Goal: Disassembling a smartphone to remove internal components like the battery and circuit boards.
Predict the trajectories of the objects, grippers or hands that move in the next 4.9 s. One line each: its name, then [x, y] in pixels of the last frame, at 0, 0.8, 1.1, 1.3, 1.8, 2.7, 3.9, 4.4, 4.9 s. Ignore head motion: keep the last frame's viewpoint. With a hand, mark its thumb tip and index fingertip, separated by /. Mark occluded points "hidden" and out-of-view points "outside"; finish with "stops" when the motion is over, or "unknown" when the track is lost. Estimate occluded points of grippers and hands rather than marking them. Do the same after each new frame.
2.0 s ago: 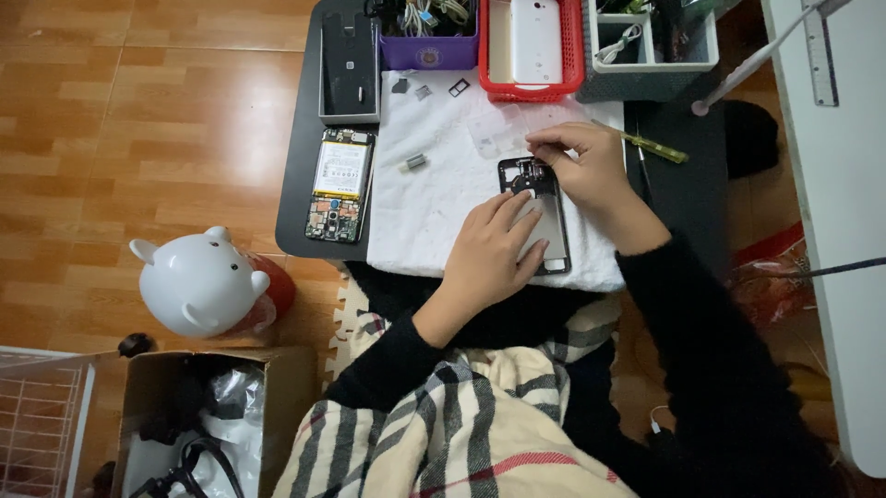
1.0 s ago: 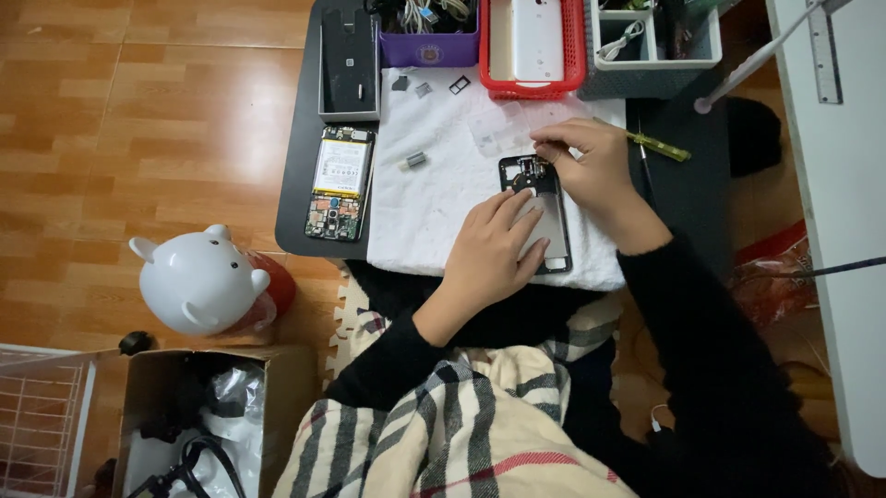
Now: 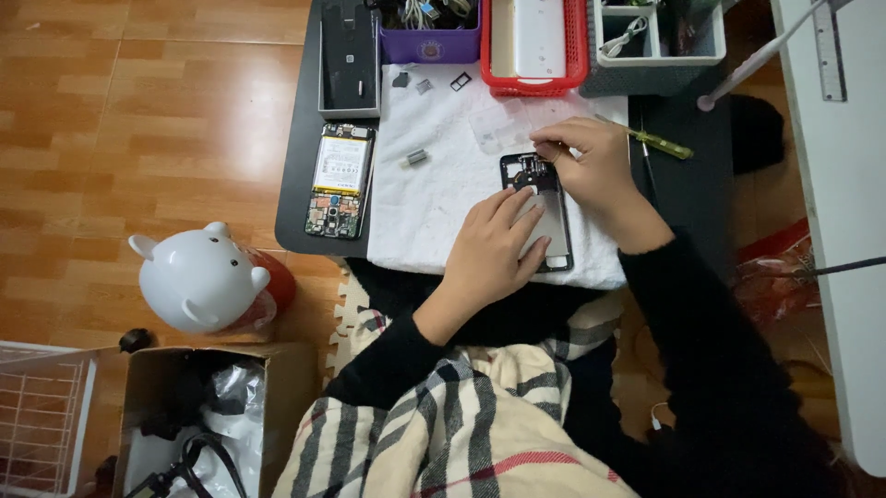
small precision screwdriver: [556, 151] [545, 144] [548, 145] [545, 143] [547, 142] [545, 131] [568, 118] [558, 147] [552, 157]
right hand: [532, 140]/[532, 143] [533, 140]/[523, 132] [526, 146]/[526, 128] [534, 140]/[523, 125] [533, 141]/[526, 127] [538, 124]/[542, 110] [583, 92]/[581, 109] [535, 132]/[552, 144] [535, 139]/[550, 151]

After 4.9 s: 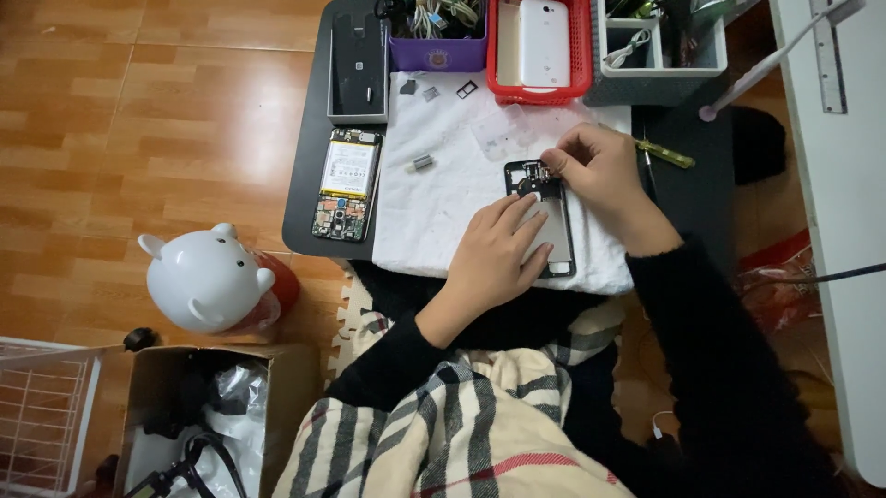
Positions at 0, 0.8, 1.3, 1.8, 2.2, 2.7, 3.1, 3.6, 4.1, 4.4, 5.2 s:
small precision screwdriver: [555, 163] [554, 166] [572, 176] [568, 172] [560, 169] [561, 168] [567, 168] [564, 166] [561, 168] [561, 158] [551, 185]
right hand: [539, 145]/[553, 157] [539, 151]/[556, 159] [541, 163]/[545, 167] [543, 163]/[538, 146] [540, 168]/[531, 150] [541, 168]/[532, 148] [547, 160]/[534, 146] [547, 164]/[545, 157] [547, 157]/[537, 158] [557, 150]/[550, 143] [548, 188]/[553, 185]

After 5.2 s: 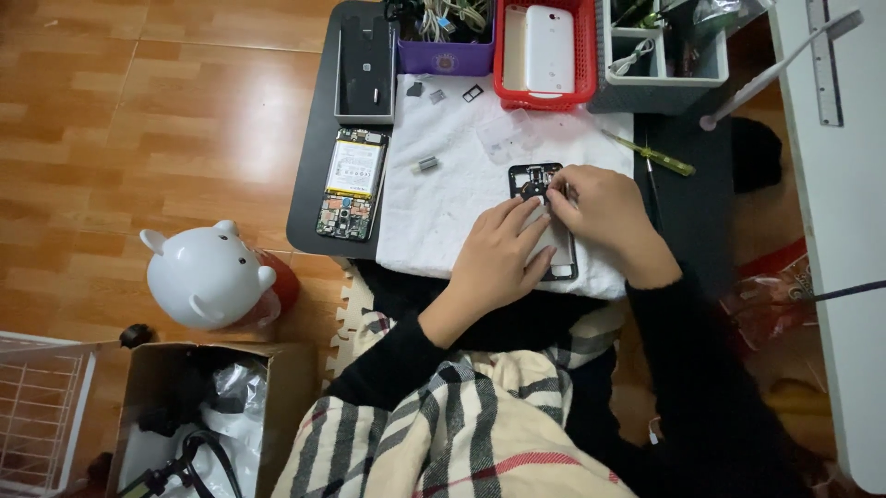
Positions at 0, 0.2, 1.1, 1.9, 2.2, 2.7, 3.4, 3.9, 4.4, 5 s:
small precision screwdriver: [555, 190] [550, 190] [570, 136] [575, 165] [576, 167] [573, 167] [579, 163] [572, 171] [568, 173] [552, 205]
left hand: [551, 249]/[547, 218] [550, 251]/[547, 218] [552, 250]/[548, 219] [549, 250]/[547, 219] [550, 251]/[548, 221] [549, 251]/[547, 220] [551, 251]/[546, 220] [551, 251]/[547, 218] [550, 252]/[548, 219] [523, 217]/[524, 208]
right hand: [552, 193]/[557, 190] [548, 191]/[560, 192] [573, 130]/[545, 123] [558, 156]/[562, 150] [556, 157]/[565, 155] [555, 159]/[562, 162] [575, 147]/[575, 161] [562, 167]/[551, 161] [549, 166]/[555, 171] [527, 207]/[530, 211]

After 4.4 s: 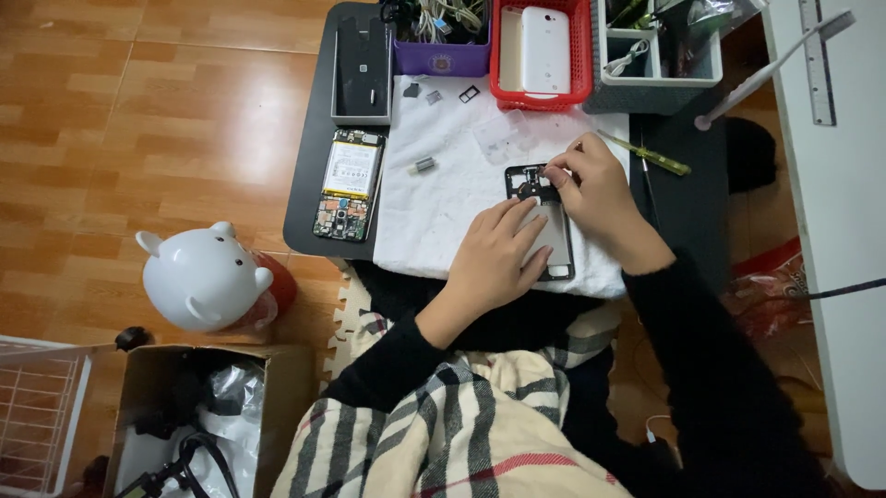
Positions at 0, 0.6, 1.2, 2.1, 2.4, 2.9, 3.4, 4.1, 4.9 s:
small precision screwdriver: [565, 172] [549, 203] [563, 168] [574, 151] [574, 156] stops
small silver metal bracket: hidden [521, 209] [508, 208] [419, 81] [475, 56] [460, 77] [418, 87] [417, 98] [416, 109]
left hand: [547, 250]/[544, 218] [520, 215]/[521, 207] [500, 203]/[507, 200] [417, 83]/[419, 88] [472, 59]/[476, 64] [452, 71]/[452, 88] [386, 100]/[406, 111] [435, 98]/[433, 93] [530, 281]/[526, 239]
right hand: [546, 165]/[552, 169] [524, 205]/[527, 209] [562, 162]/[548, 159] [564, 151]/[565, 149] [563, 150]/[565, 152] [559, 152]/[563, 157] [557, 151]/[563, 160] [558, 151]/[562, 162] [559, 151]/[563, 143]

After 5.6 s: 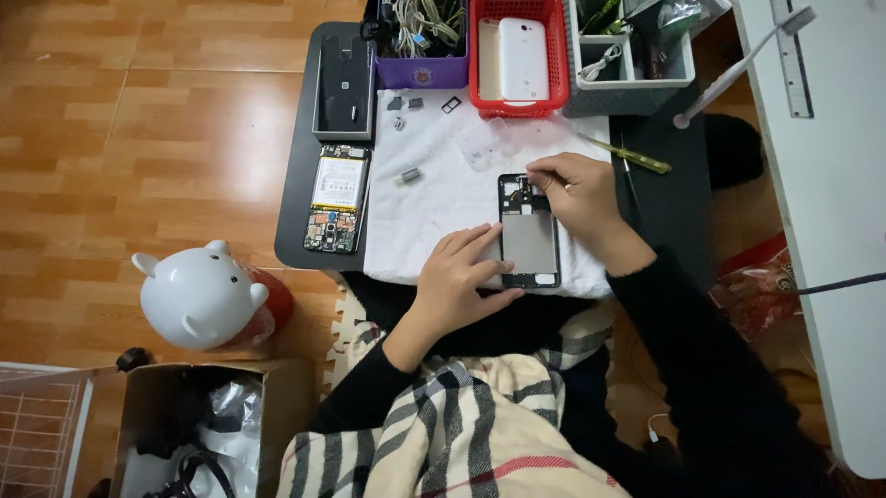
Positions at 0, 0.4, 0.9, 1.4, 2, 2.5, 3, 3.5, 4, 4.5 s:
black phone mid-frame: [529, 231] [528, 233] [533, 242] [541, 249] [540, 253] [537, 250] [538, 248] [544, 245] [531, 237] [530, 236]
small precision screwdriver: [551, 180] [535, 176] [549, 170] [564, 178] [542, 202] [543, 186] [569, 165] [564, 162] [552, 179] [550, 181]
small black phone component: hidden hidden hidden hidden hidden [448, 153] [422, 120] stops
left hand: [517, 290]/[511, 265] [516, 291]/[510, 266] [513, 297]/[508, 274] [500, 282]/[507, 280] [517, 265]/[506, 240] [438, 170]/[445, 167] [419, 122]/[406, 139] [558, 316]/[559, 261] [560, 298]/[545, 244] [560, 296]/[545, 243]
right hand: [526, 165]/[526, 167] [525, 166]/[524, 170] [543, 171]/[540, 169] [555, 184]/[551, 188] [508, 208]/[513, 215] [522, 184]/[516, 191] [572, 152]/[546, 160] [557, 147]/[552, 137] [533, 167]/[539, 163] [531, 168]/[539, 168]

